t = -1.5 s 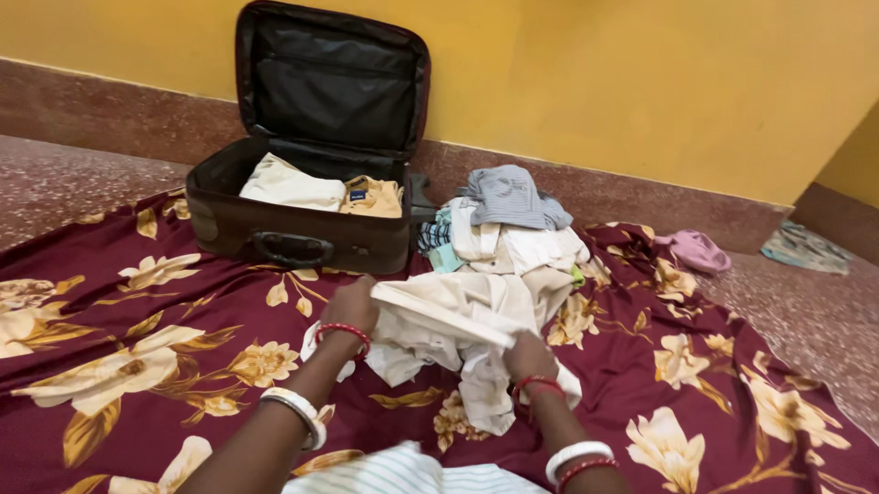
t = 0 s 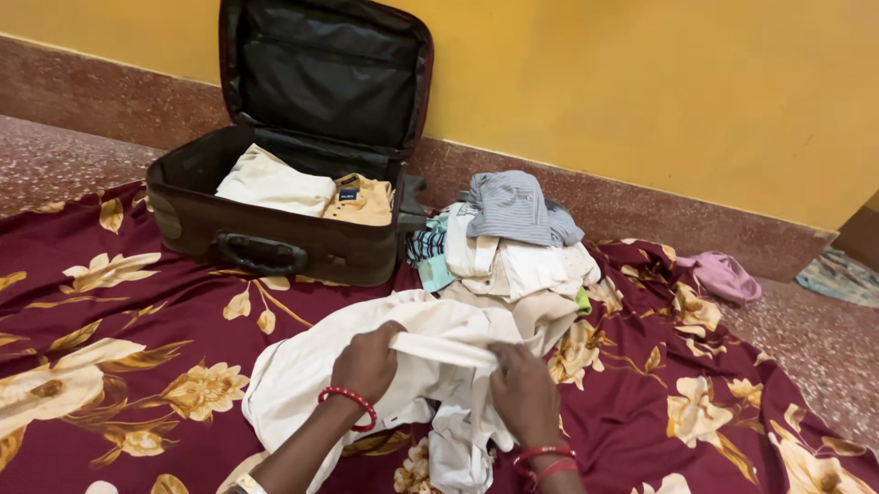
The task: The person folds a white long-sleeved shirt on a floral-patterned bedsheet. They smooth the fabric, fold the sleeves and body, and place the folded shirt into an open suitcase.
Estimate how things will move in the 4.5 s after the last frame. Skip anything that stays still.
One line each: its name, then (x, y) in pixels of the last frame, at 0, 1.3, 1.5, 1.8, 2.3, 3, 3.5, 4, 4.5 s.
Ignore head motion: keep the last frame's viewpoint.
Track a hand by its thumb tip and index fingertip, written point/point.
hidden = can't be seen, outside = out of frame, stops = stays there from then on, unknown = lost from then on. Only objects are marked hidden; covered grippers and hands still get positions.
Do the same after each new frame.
white long-sleeved shirt: (412, 370) (405, 396) (412, 398) (409, 397) (404, 398) (404, 398) (393, 383) (400, 378) (415, 356)
left hand: (391, 347)/(403, 330) (449, 367)/(434, 367) (433, 361)/(421, 378) (399, 336)/(396, 351) (424, 342)/(403, 362) (417, 345)/(398, 325) (368, 363)/(331, 308) (392, 437)/(367, 343) (324, 343)/(324, 301)
right hand: (496, 369)/(492, 349) (478, 350)/(466, 330) (468, 354)/(457, 340) (475, 366)/(471, 367) (454, 357)/(451, 343) (482, 354)/(473, 343) (451, 389)/(468, 351) (472, 418)/(477, 383) (520, 353)/(518, 337)

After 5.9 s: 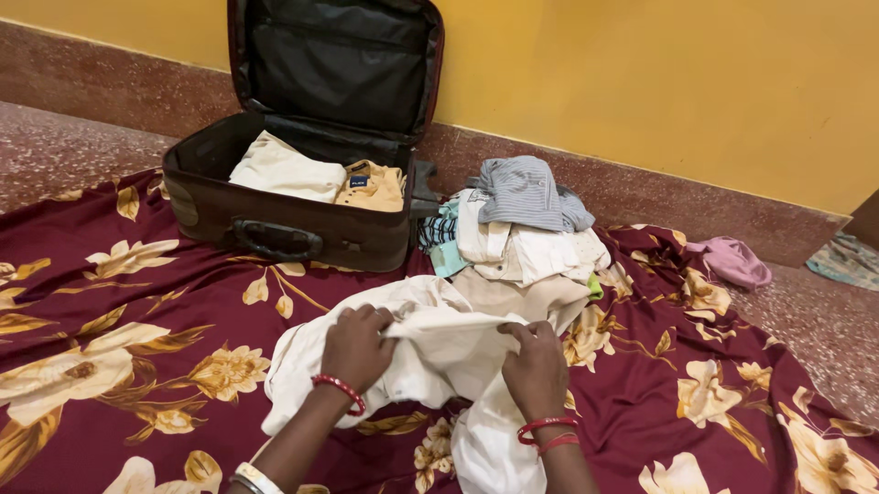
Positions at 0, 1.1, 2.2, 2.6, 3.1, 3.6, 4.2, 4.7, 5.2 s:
white long-sleeved shirt: (429, 357) (440, 357) (429, 352) (425, 347) (437, 347) (434, 353) (423, 380) (416, 386) (409, 370)
left hand: (394, 339)/(389, 322) (386, 338)/(398, 323) (415, 337)/(407, 322) (370, 290)/(360, 286) (360, 295)/(348, 295) (365, 321)/(359, 315) (386, 370)/(377, 348) (360, 386)/(352, 370) (364, 345)/(368, 326)
right hand: (515, 354)/(505, 329) (541, 328)/(552, 332) (500, 339)/(504, 333) (515, 357)/(518, 346) (556, 347)/(552, 333) (566, 335)/(569, 326) (520, 363)/(518, 341) (508, 416)/(507, 400) (459, 337)/(462, 325)

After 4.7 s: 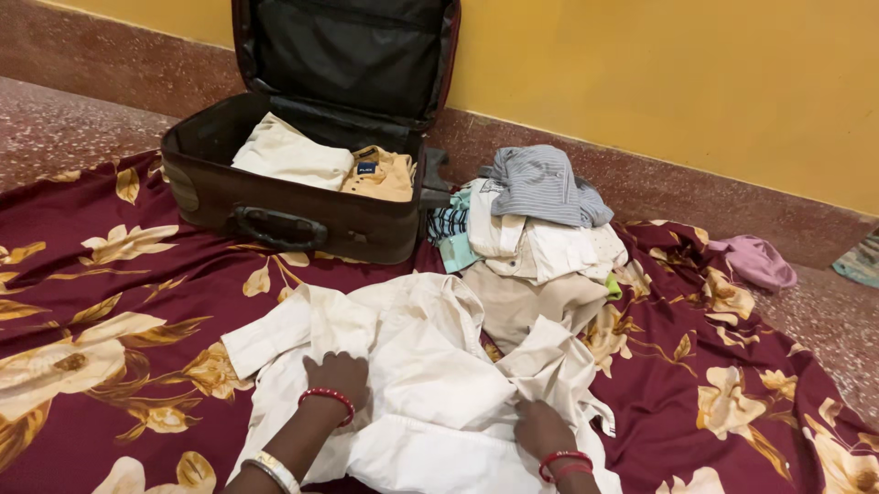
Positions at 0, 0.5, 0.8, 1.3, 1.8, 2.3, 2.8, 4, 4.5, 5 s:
white long-sleeved shirt: (423, 390) (417, 373) (408, 374) (417, 377) (418, 377) (412, 375) (435, 370) (435, 332) (447, 338) (446, 330)
left hand: (365, 390)/(356, 372) (369, 346)/(375, 325) (356, 371)/(354, 352) (416, 335)/(426, 293) (367, 279)/(367, 267) (377, 283)/(378, 270) (370, 280)/(367, 270) (407, 335)/(399, 314) (409, 388)/(410, 352) (398, 326)/(409, 316)
right hand: (519, 424)/(519, 405) (471, 339)/(474, 326) (443, 352)/(472, 334) (424, 330)/(430, 317) (534, 364)/(529, 364) (483, 378)/(479, 337) (542, 355)/(549, 342) (515, 336)/(519, 322) (541, 434)/(545, 378) (633, 337)/(638, 323)

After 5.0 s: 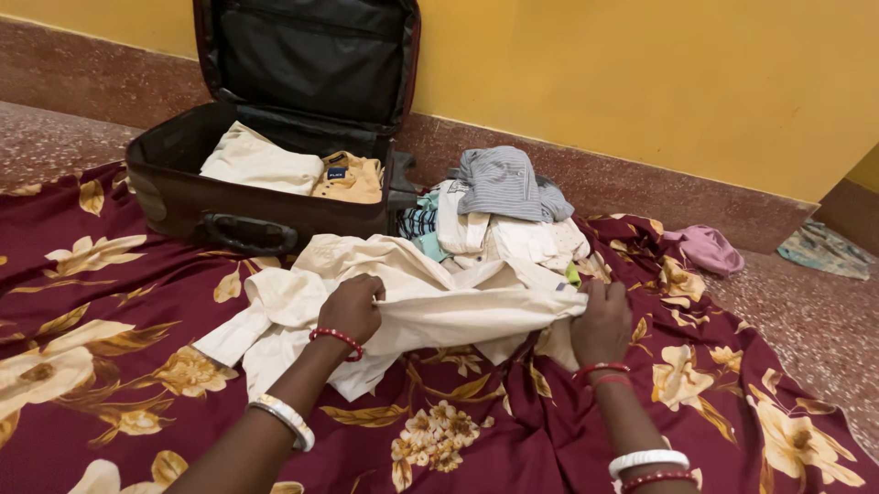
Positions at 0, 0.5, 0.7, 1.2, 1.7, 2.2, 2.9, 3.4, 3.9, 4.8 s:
white long-sleeved shirt: (412, 313) (428, 350) (426, 350) (436, 350) (426, 354) (420, 347) (430, 342) (426, 346) (428, 354) (414, 349)
left hand: (367, 312)/(377, 303) (390, 435)/(381, 412) (392, 409)/(383, 392) (329, 386)/(326, 350) (321, 377)/(315, 355) (305, 357)/(293, 304) (383, 345)/(384, 321) (316, 382)/(308, 355) (268, 379)/(259, 355) (352, 367)/(328, 323)
right hand: (581, 307)/(585, 294) (561, 447)/(547, 433) (523, 411)/(511, 398) (394, 396)/(390, 377) (341, 395)/(334, 371) (365, 372)/(353, 369) (389, 353)/(383, 323) (437, 327)/(430, 312) (404, 385)/(412, 377) (409, 389)/(419, 352)

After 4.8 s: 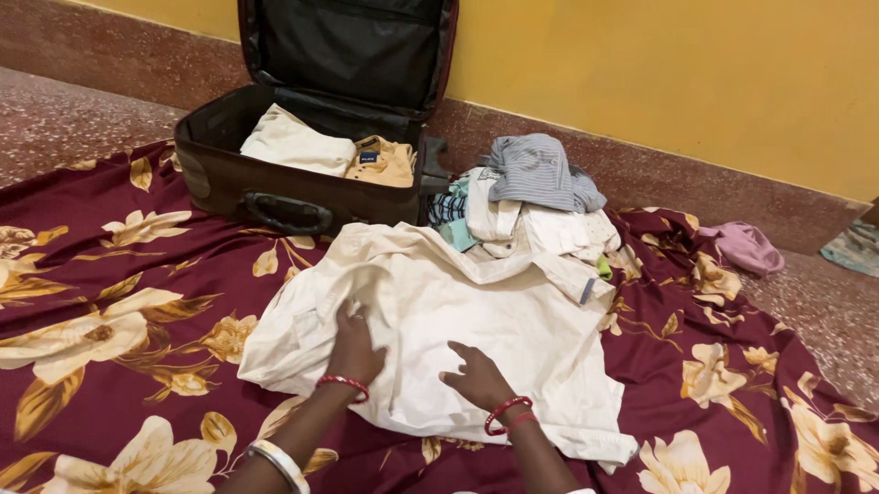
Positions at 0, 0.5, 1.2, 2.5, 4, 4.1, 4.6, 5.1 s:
white long-sleeved shirt: (446, 338) (441, 333) (446, 325) (439, 337) (433, 329) (434, 329) (433, 323) (426, 360)
left hand: (386, 350)/(365, 307) (385, 442)/(392, 396) (382, 344)/(388, 333) (382, 322)/(386, 316) (387, 363)/(397, 341) (386, 362)/(397, 338) (383, 332)/(397, 315) (374, 413)/(388, 386)
right hand: (440, 375)/(450, 341) (504, 410)/(491, 382) (554, 426)/(545, 410) (597, 385)/(603, 376) (549, 403)/(533, 374) (553, 401)/(537, 373) (570, 385)/(553, 364) (565, 427)/(543, 420)

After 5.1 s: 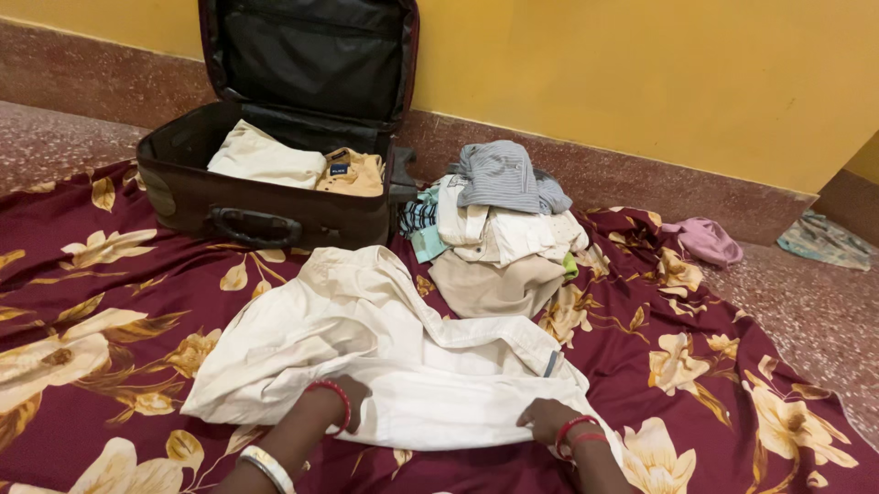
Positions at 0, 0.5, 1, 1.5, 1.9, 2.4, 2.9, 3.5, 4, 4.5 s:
left hand: (348, 423)/(362, 396) (387, 381)/(393, 371) (406, 396)/(407, 375) (411, 415)/(414, 389) (402, 414)/(403, 390) (392, 384)/(399, 373) (387, 367)/(389, 362) (314, 356)/(317, 344) (350, 341)/(358, 334) (314, 344)/(303, 331)
right hand: (541, 429)/(521, 423) (520, 404)/(508, 390) (528, 406)/(533, 381) (545, 413)/(576, 425) (582, 416)/(605, 414) (524, 404)/(522, 384) (469, 405)/(463, 385) (403, 401)/(405, 371) (421, 333)/(412, 326) (417, 293)/(416, 286)

